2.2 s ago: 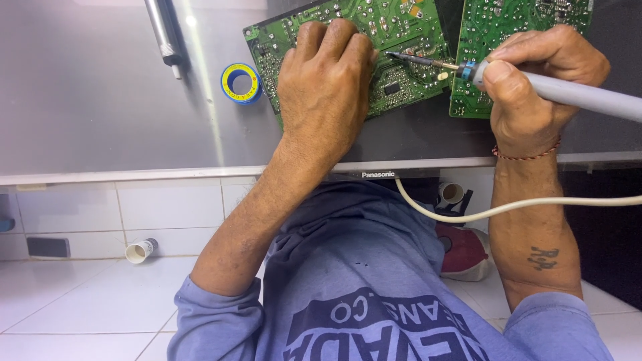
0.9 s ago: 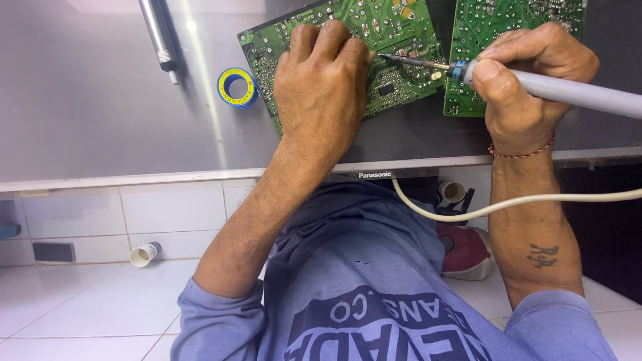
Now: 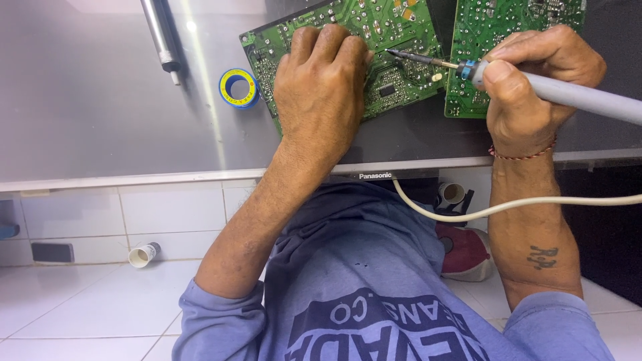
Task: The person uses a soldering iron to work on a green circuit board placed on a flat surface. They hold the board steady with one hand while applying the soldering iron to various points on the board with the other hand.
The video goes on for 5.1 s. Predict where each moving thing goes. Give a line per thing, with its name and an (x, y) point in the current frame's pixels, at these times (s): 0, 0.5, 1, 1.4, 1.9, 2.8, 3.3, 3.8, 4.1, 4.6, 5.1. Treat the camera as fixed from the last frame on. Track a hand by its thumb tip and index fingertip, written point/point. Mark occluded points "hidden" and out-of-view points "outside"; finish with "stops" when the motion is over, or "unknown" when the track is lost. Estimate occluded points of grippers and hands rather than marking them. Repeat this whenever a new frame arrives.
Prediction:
grey soldering iron: (542, 87) (558, 82) (560, 81) (562, 83) (546, 79) (553, 88) (549, 86) (547, 86) (543, 86) stops
green circuit board with orange pads: (343, 61) (343, 62) (343, 56) (339, 50) stops
blue and yellow solder spool: (239, 88) (239, 88) (239, 88) (239, 88) (228, 137) (262, 112) stops
thin piece of solder wire: hidden hidden (316, 142) (301, 155) (230, 153) (380, 50) stops
left hand: (367, 48)/(351, 60) (352, 100)/(307, 92) (333, 121)/(313, 96) (312, 135)/(284, 77) (213, 142)/(217, 114) (365, 50)/(359, 53) stops
right hand: (493, 62)/(502, 59) (516, 55)/(523, 51) (513, 53)/(516, 50) (513, 56)/(517, 51) (509, 56)/(513, 50) (501, 56)/(508, 56) (498, 58)/(504, 61) (496, 61)/(503, 62) (492, 62)/(500, 63) stops

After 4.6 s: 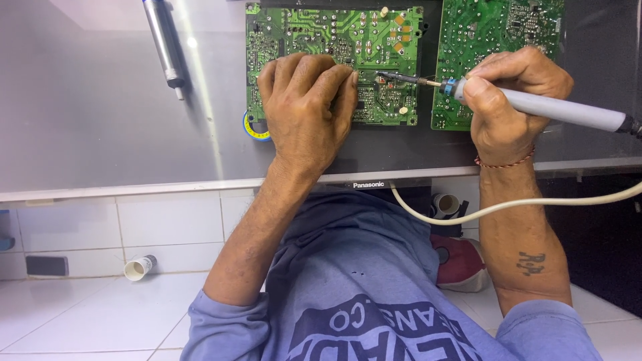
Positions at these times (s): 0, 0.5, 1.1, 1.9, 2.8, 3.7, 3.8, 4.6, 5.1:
grey soldering iron: (518, 101) (519, 100) (519, 101) (519, 102) (535, 83) (548, 74) (546, 82) (524, 97) (490, 129)
green circuit board with orange pads: (333, 65) (333, 65) (333, 67) (334, 65) (335, 68) (338, 78) stops
thin piece of solder wire: (365, 70) (366, 69) (366, 71) (367, 71) (369, 66) (374, 147) (367, 145) hidden hidden
left hand: (355, 70)/(349, 73) (355, 71)/(349, 74) (355, 72)/(350, 75) (355, 71)/(350, 74) (355, 68)/(350, 71) (359, 154)/(357, 151) (356, 155)/(353, 152) (383, 162)/(377, 157) (369, 175)/(364, 172)
right hand: (471, 79)/(478, 78) (470, 78)/(479, 78) (473, 78)/(481, 78) (472, 80)/(481, 79) (493, 63)/(498, 61) (504, 68)/(507, 58) (505, 76)/(508, 67) (491, 90)/(491, 80) (471, 121)/(468, 109)

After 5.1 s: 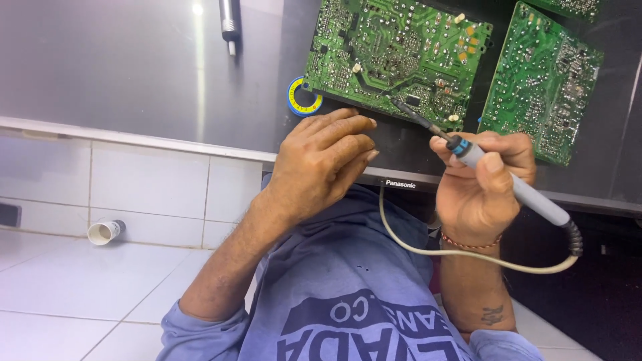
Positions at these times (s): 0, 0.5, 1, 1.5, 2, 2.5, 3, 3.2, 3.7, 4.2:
grey soldering iron: (500, 174) (500, 175) (527, 191) (499, 195) (494, 194) (556, 156) (575, 110) (556, 113) (534, 164) (565, 47)
thin piece of solder wire: hidden hidden (363, 110) (382, 101) (383, 100) (381, 100) (339, 81) (320, 72) (269, 49) hidden
left hand: (374, 150)/(370, 146) (362, 142)/(358, 136) (339, 112)/(345, 101) (364, 99)/(365, 90) (365, 101)/(366, 94) (364, 100)/(366, 90) (349, 86)/(349, 73) (321, 71)/(323, 64) (291, 41)/(294, 57) (313, 14)/(311, 28)
right hand: (489, 157)/(491, 147) (489, 157)/(492, 149) (500, 165)/(508, 160) (475, 165)/(484, 162) (469, 165)/(480, 163) (522, 138)/(527, 131) (545, 97)/(553, 88) (511, 95)/(527, 88) (496, 152)/(503, 122) (521, 27)/(532, 25)

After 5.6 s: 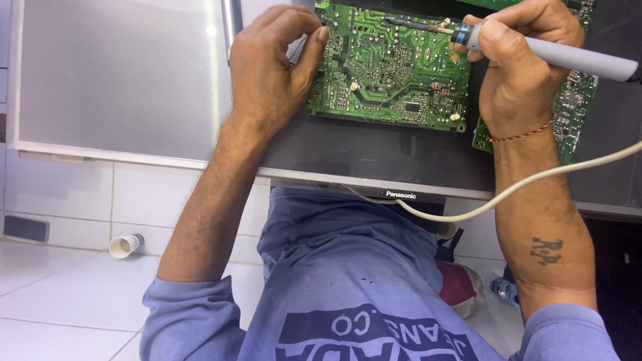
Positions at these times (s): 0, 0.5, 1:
thin piece of solder wire: (299, 48) (340, 27) (376, 8)
left hand: (325, 27)/(321, 36) outside/(300, 20) outside/(325, 6)

